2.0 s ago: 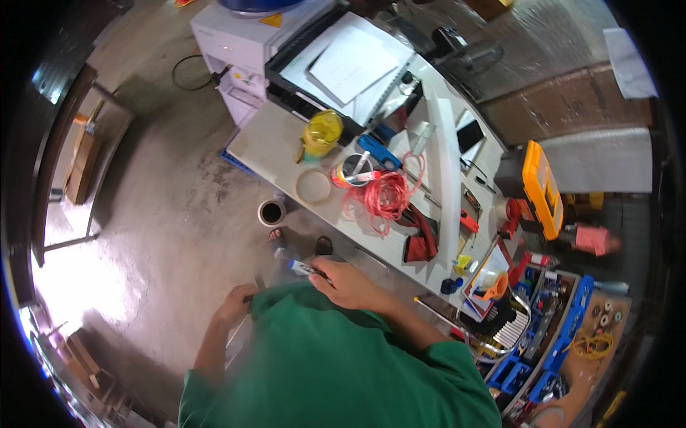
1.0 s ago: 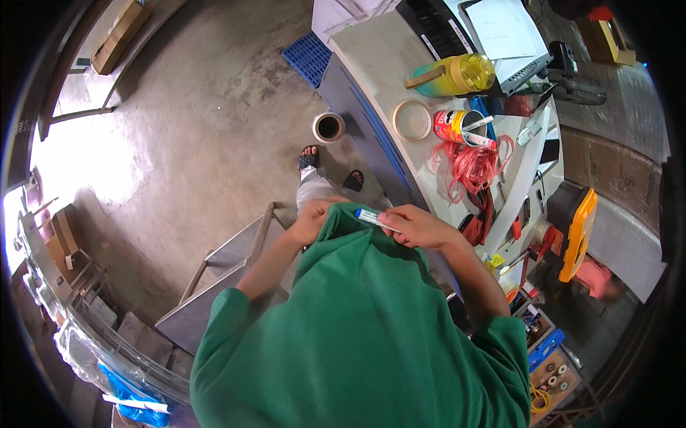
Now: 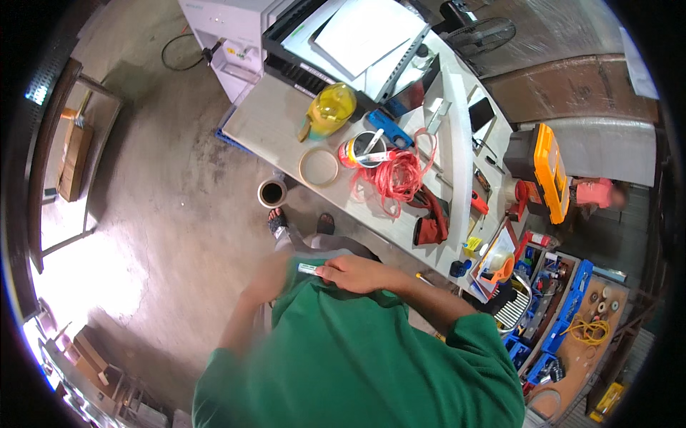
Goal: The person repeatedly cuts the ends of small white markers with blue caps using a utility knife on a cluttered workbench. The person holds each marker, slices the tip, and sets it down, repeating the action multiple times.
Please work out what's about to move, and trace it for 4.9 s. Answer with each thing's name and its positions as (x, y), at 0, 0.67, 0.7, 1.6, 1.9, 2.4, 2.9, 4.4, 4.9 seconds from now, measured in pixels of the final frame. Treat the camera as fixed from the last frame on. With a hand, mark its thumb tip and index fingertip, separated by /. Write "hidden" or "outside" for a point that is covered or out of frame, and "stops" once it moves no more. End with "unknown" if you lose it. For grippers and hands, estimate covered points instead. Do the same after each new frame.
white marker with blue ends: (313, 271) (312, 176) (316, 174) (329, 175) (334, 163) (350, 184) (363, 201) (374, 172) (348, 167)
small red Pringles can: (362, 151) (362, 151) (362, 151) (358, 159) (356, 157) (371, 174) (378, 191) (391, 168) (370, 159)
thin white pen: (374, 141) (374, 141) (374, 141) (435, 162) (430, 158) (437, 177) stops
left hand: (286, 263)/(286, 264) (322, 178)/(321, 179) (327, 176)/(323, 176) (353, 182)/(333, 154) (359, 176)/(342, 139) (368, 196)/(366, 156) (363, 210)/(375, 178) (385, 193)/(380, 150) (369, 179)/(359, 145)
right hand: (317, 268)/(329, 282) (383, 159)/(391, 146) (379, 156)/(387, 142) (439, 172)/(446, 167) (431, 171)/(437, 164) (384, 180)/(383, 168) (380, 203)/(377, 192) (415, 173)/(410, 162) (402, 179)/(394, 175)

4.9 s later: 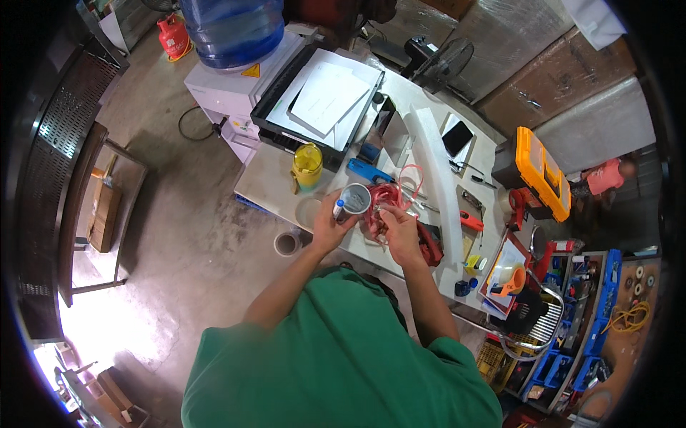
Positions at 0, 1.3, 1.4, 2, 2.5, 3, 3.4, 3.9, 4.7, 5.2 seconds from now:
white marker with blue ends: (338, 210) (339, 249) (340, 252) (347, 273) (346, 285) (347, 284) (353, 286) (362, 289) (371, 292) (364, 296)
small red Pringles can: (354, 200) (337, 189) stops
small metal clamp: (383, 215) (349, 240) (350, 243) (361, 265) (357, 279) (359, 283) (362, 287) (370, 289) (379, 290) (371, 293)
left hand: (358, 217)/(343, 190) (344, 252)/(338, 242) (345, 255)/(338, 246) (355, 276)/(354, 266) (353, 288)/(357, 280) (352, 285)/(340, 283) (348, 275)/(339, 285) (351, 278)/(342, 290) (356, 283)/(345, 300) (356, 295)/(348, 308)
right hand: (383, 212)/(376, 209) (355, 242)/(345, 227) (355, 246)/(345, 232) (361, 275)/(349, 259) (363, 294)/(354, 275) (361, 295)/(357, 274) (360, 296)/(355, 274) (360, 307)/(367, 277) (362, 307)/(373, 283) (357, 306)/(368, 291)

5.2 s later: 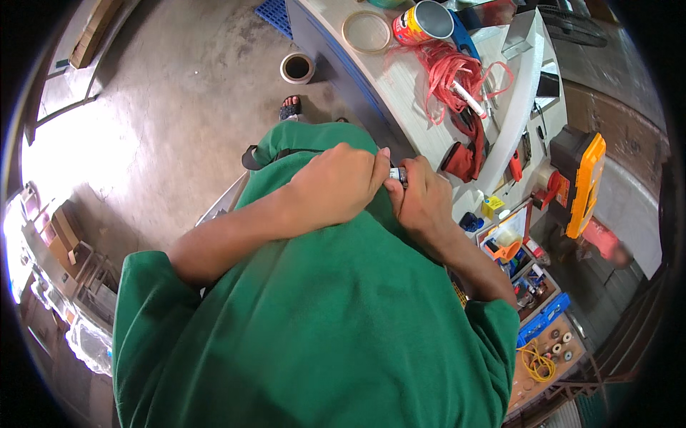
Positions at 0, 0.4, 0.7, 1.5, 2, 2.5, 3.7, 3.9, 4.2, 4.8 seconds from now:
white marker with blue ends: (392, 173) (393, 170) (389, 169) (377, 156) (374, 149) (382, 153) (340, 183) (354, 150) (364, 153) (387, 161)
small metal clamp: (403, 174) (404, 171) (401, 170) (387, 154) (387, 143) (396, 147) (370, 154) (373, 130) (372, 114) (445, 110)
left hand: (384, 166)/(359, 178) (377, 176)/(374, 158) (378, 173)/(375, 158) (371, 144)/(346, 168) (373, 145)/(359, 148) (377, 159)/(357, 159) (358, 151)/(345, 197) (364, 130)/(343, 159) (354, 125)/(336, 130) (395, 134)/(392, 177)
right hand: (378, 183)/(400, 169) (379, 182)/(401, 166) (375, 178)/(397, 161) (374, 155)/(382, 151) (371, 147)/(382, 142) (380, 148)/(388, 142) (355, 160)/(362, 151) (369, 131)/(364, 135) (370, 111)/(363, 117) (457, 105)/(430, 102)

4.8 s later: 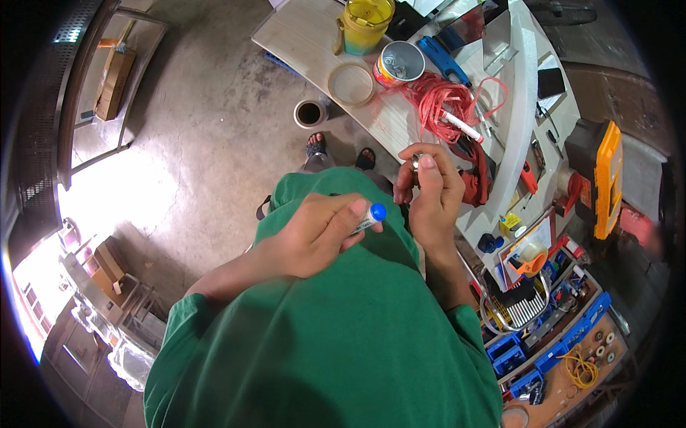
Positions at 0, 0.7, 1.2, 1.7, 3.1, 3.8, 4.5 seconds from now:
white marker with blue ends: (361, 223) (353, 209) (348, 205) (376, 214) (377, 228) (385, 228) (382, 208)
blue marker cap: hidden hidden hidden hidden (356, 263) (376, 269) hidden
small metal clamp: (416, 162) (427, 86) hidden hidden hidden hidden hidden
left hand: (362, 201)/(371, 232) (357, 202)/(353, 223) (355, 202)/(349, 207) (372, 220)/(374, 204) (385, 199)/(404, 217) (381, 181)/(397, 219) (384, 205)/(382, 166)
right hand: (426, 154)/(402, 156) (416, 86)/(429, 79) (411, 88)/(423, 78) (390, 196)/(389, 206) (401, 253)/(400, 256) (409, 244)/(402, 240) (397, 230)/(376, 227)

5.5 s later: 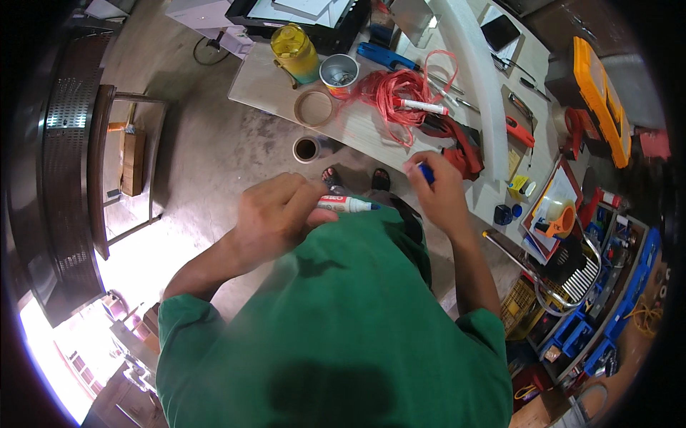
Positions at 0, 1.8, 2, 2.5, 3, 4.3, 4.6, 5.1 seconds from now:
white marker with blue ends: (336, 203) (366, 221) (364, 227) (363, 209) (385, 206) (323, 228) (317, 222) (303, 232)
blue marker cap: (426, 172) (428, 157) stops
left hand: (336, 219)/(322, 194) (349, 227)/(354, 212) (351, 232)/(350, 214) (341, 226)/(339, 202) (302, 206)/(298, 193) (301, 232)/(302, 224) (306, 232)/(302, 223) (293, 226)/(301, 233)
right hand: (409, 167)/(416, 160) (382, 199)/(375, 235) (379, 205)/(377, 236) (403, 185)/(402, 221) (377, 215)/(378, 197) (311, 229)/(327, 236) (305, 221)/(318, 230) (291, 231)/(310, 241)

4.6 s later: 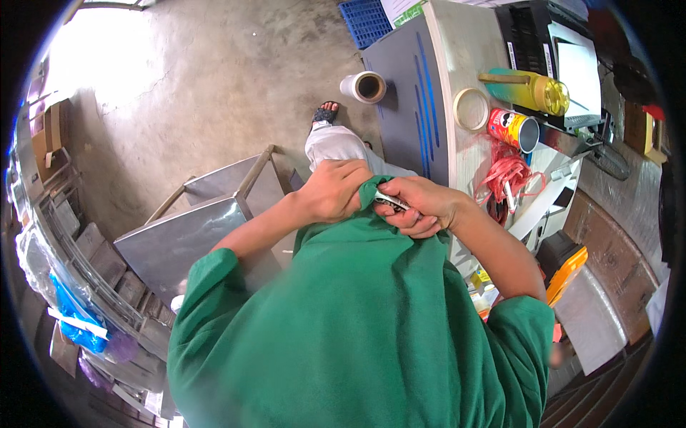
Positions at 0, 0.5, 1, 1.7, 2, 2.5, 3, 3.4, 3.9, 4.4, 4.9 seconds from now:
white marker with blue ends: (392, 201) (371, 197) (386, 202) (371, 202) (357, 207) (371, 141) (459, 155) (452, 188) (399, 232) (402, 218) (404, 202)
left hand: (366, 195)/(367, 181) (368, 183)/(352, 186) (353, 200)/(365, 180) (344, 190)/(343, 180) (340, 184)/(334, 185) (356, 127)/(361, 113) (468, 157)/(465, 161) (457, 200)/(450, 195) (400, 245)/(393, 229) (392, 228)/(388, 220) (410, 215)/(394, 200)
right hand: (379, 187)/(391, 211) (366, 187)/(373, 213) (374, 189)/(388, 213) (358, 182)/(373, 215) (348, 184)/(355, 213) (416, 144)/(390, 144) (446, 199)/(431, 191) (385, 236)/(378, 235) (377, 257)/(375, 247) (387, 247)/(385, 242) (403, 291)/(404, 292)

